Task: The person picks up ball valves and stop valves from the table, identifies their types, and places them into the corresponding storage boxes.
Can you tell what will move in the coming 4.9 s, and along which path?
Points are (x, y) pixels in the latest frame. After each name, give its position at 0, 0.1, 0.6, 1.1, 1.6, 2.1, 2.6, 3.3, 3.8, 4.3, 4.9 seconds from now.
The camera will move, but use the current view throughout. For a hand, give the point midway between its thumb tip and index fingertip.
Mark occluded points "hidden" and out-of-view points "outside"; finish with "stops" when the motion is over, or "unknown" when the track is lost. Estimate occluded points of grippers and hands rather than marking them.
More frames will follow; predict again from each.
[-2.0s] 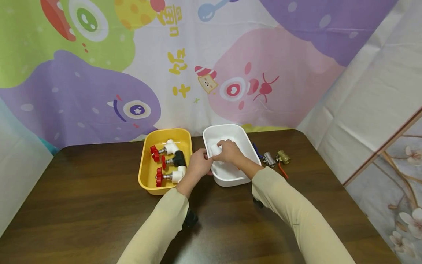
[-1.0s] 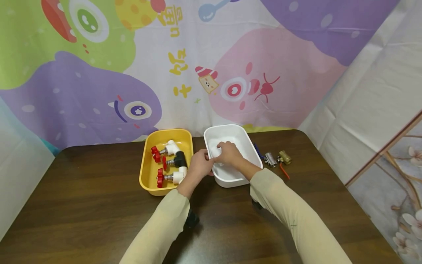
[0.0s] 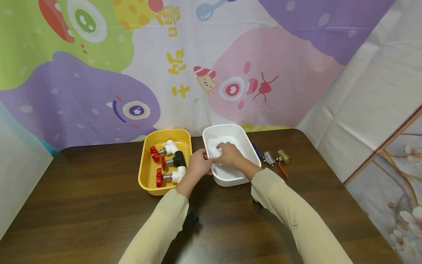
right hand: (212, 153) (212, 153) (215, 148) (219, 143) (225, 139) (235, 134) (245, 134) (259, 138) (267, 141) (272, 147) (273, 151)

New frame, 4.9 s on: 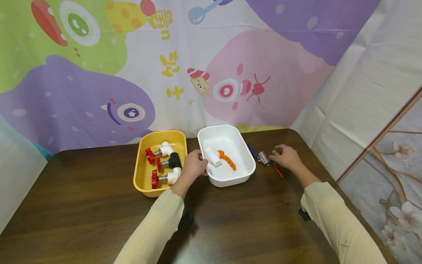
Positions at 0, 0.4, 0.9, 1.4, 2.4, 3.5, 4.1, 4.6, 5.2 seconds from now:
brass ball valve with red handle: (276, 157) (276, 156) (276, 155) (275, 154) (277, 152) (259, 139) (249, 135) (244, 137) (236, 137)
right hand: (268, 151) (268, 152) (269, 152) (268, 152) (272, 149) (256, 137) (247, 133) (240, 134) (233, 135)

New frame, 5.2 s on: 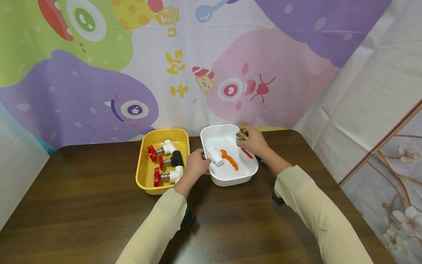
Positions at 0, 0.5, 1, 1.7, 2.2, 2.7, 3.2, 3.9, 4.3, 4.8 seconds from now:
brass ball valve with red handle: (242, 136) (236, 140) (233, 140) (231, 141) (230, 142) stops
right hand: (236, 135) (230, 137) (228, 138) (225, 139) stops

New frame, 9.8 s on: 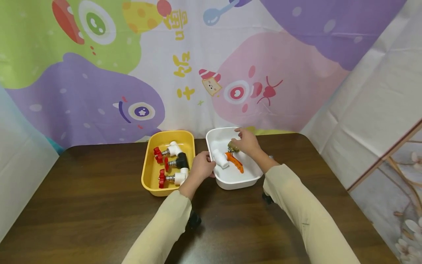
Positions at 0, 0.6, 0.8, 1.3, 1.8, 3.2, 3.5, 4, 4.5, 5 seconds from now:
silver ball valve with blue handle: (271, 158) (271, 158) (271, 158) (271, 158) (271, 158) (267, 158) (267, 158) (269, 156) (267, 149) (263, 141)
right hand: (230, 135) (241, 132) (245, 133) (252, 140) (258, 149) (260, 158) (259, 159) (262, 157) (260, 149) (256, 141)

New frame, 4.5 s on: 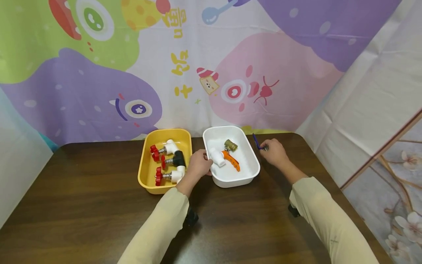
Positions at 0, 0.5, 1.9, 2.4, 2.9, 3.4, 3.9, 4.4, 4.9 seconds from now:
silver ball valve with blue handle: (264, 147) (259, 139) (239, 136) (237, 138) (231, 141) (230, 142) (229, 142) (231, 145) (233, 147)
right hand: (257, 148) (252, 140) (234, 138) (230, 140) (225, 141) (223, 142) (224, 143) (225, 145) (227, 148)

